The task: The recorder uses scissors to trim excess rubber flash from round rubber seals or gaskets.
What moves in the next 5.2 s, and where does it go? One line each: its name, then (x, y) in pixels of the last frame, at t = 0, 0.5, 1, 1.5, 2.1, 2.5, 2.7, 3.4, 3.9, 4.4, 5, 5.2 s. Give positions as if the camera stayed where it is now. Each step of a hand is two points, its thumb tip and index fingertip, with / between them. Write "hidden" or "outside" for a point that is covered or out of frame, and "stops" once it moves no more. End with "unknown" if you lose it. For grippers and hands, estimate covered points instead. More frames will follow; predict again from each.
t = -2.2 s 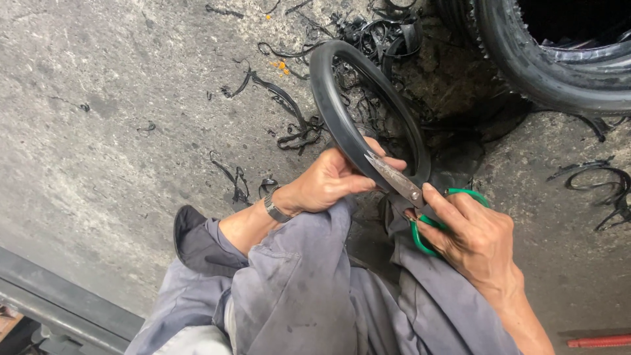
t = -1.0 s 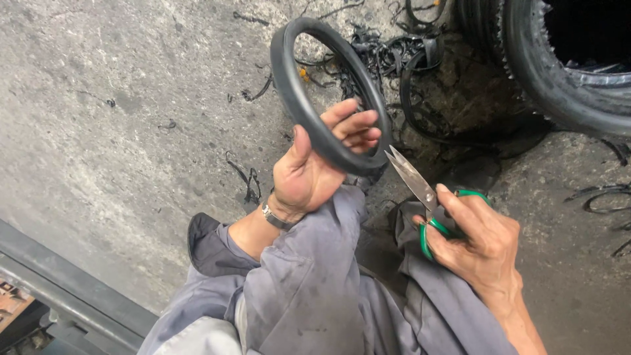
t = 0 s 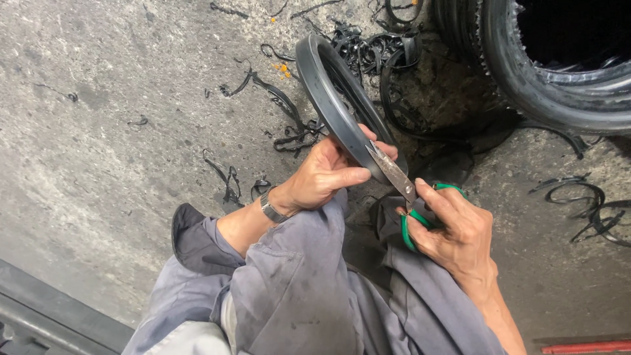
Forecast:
green-handled scissors: (410, 192) (429, 184) (423, 184) (372, 192) (373, 185) (377, 184) (383, 182) (394, 184) (407, 205) (410, 196) (419, 194) (418, 192)
black rubber ring seal: (351, 110) (283, 95) (258, 99) (125, 135) (147, 12) stops
black rubber ring seal with ragged flash: (577, 47) (577, 47) (577, 47) (577, 47) outside (348, 7) (229, 189) (282, 198) (301, 179) (328, 108) (351, 98) (354, 99)
left hand: (364, 176)/(375, 137) (238, 104)/(239, 94) (200, 103)/(194, 99) (177, 159)/(160, 151) (289, 2)/outside (281, 69)/outside (199, 185)/(170, 130) (263, 169)/(273, 152) (272, 142)/(315, 111) (323, 111)/(362, 91) (355, 122)/(381, 100) (358, 126)/(384, 104)
right hand: (403, 211)/(419, 179) (418, 203)/(439, 174) (414, 198)/(432, 174) (372, 204)/(378, 180) (373, 202)/(381, 179) (376, 200)/(386, 176) (380, 199)/(391, 175) (375, 204)/(397, 167) (392, 223)/(417, 191) (402, 218)/(422, 189) (408, 213)/(433, 185) (410, 214)/(434, 185)

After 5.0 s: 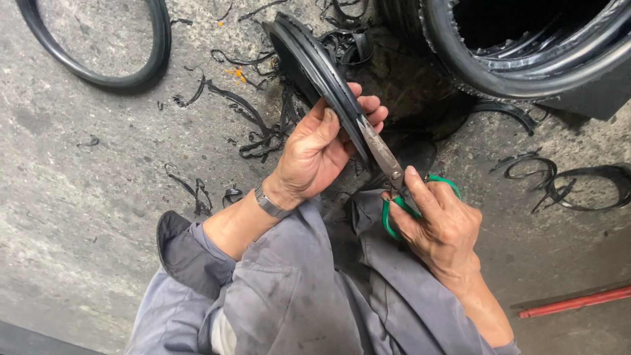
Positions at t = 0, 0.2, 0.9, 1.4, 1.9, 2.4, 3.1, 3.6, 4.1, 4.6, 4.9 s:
black rubber ring seal with ragged flash: (325, 91) (325, 92) (328, 93) (326, 94) (330, 95) (333, 100) (337, 109) (343, 111) (326, 94) (326, 91) (331, 94)
left hand: (331, 114)/(353, 91) (334, 117)/(357, 94) (344, 123)/(367, 99) (339, 116)/(361, 92) (349, 126)/(371, 102) (355, 135)/(377, 115) (365, 159)/(386, 146) (335, 108)/(365, 82) (319, 93)/(347, 73) (325, 96)/(351, 78) (333, 104)/(356, 84)
right hand: (389, 197)/(410, 167) (390, 197)/(410, 167) (391, 192)/(410, 161) (394, 200)/(414, 172) (398, 203)/(416, 169) (397, 206)/(414, 171) stops

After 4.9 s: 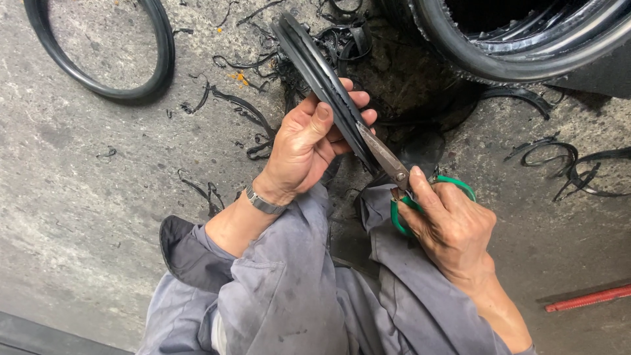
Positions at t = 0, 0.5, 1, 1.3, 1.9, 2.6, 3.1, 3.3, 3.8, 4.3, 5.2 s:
green-handled scissors: (402, 178) (402, 176) (403, 176) (403, 172) (404, 181) (403, 177) (405, 177) (404, 176) (400, 179) (414, 183) (408, 175)
black rubber ring seal with ragged flash: (327, 93) (328, 94) (334, 96) (338, 99) (335, 99) (340, 103) (343, 105) (343, 106) (356, 124) (339, 93) (341, 89)
left hand: (322, 106)/(346, 82) (329, 112)/(351, 87) (344, 122)/(364, 101) (354, 134)/(372, 112) (339, 119)/(359, 95) (357, 139)/(375, 118) (367, 150)/(382, 128) (370, 159)/(385, 139) (378, 189)/(399, 138) (328, 99)/(353, 76) (336, 99)/(357, 76)
right hand: (400, 208)/(413, 170) (400, 207)/(413, 169) (399, 206)/(414, 167) (400, 203)/(415, 165) (399, 201)/(416, 170) (400, 205)/(415, 167) (401, 208)/(417, 171) (401, 209)/(416, 171) (398, 203)/(412, 169) (408, 202)/(429, 172) (403, 203)/(419, 168)

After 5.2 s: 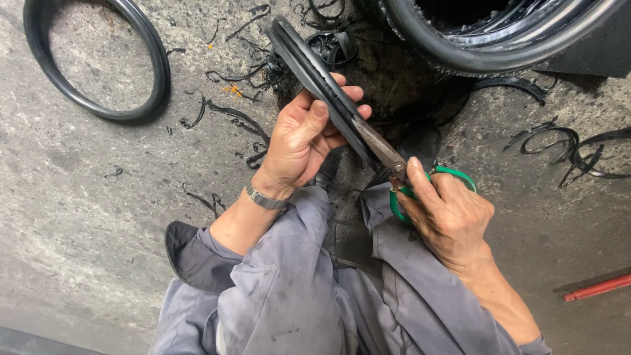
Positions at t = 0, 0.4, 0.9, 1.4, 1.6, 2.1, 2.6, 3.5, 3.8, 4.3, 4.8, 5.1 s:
black rubber ring seal with ragged flash: (323, 93) (324, 91) (326, 93) (331, 95) (333, 97) (339, 103) (345, 104) (311, 86) (311, 86) (318, 87) stops
left hand: (319, 103)/(339, 79) (326, 109)/(346, 84) (333, 115)/(352, 91) (341, 123)/(360, 100) (346, 126)/(363, 103) (366, 150)/(380, 129) (379, 172)/(385, 164) (307, 102)/(336, 79) (309, 101)/(338, 76) (323, 108)/(350, 85) (337, 118)/(359, 95) (343, 123)/(364, 101)

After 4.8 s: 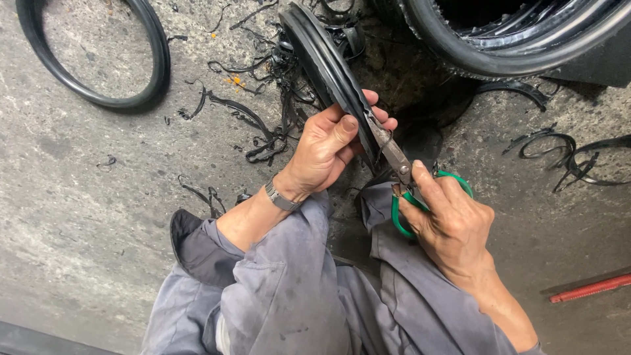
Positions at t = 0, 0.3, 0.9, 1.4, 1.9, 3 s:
black rubber ring seal with ragged flash: (333, 86) (333, 87) (340, 93) (347, 99) (345, 106) (329, 94)
left hand: (350, 119)/(372, 97) (355, 124)/(377, 103) (368, 137)/(387, 117) (380, 156)/(395, 141) (323, 107)/(369, 90) (329, 106)/(352, 84)

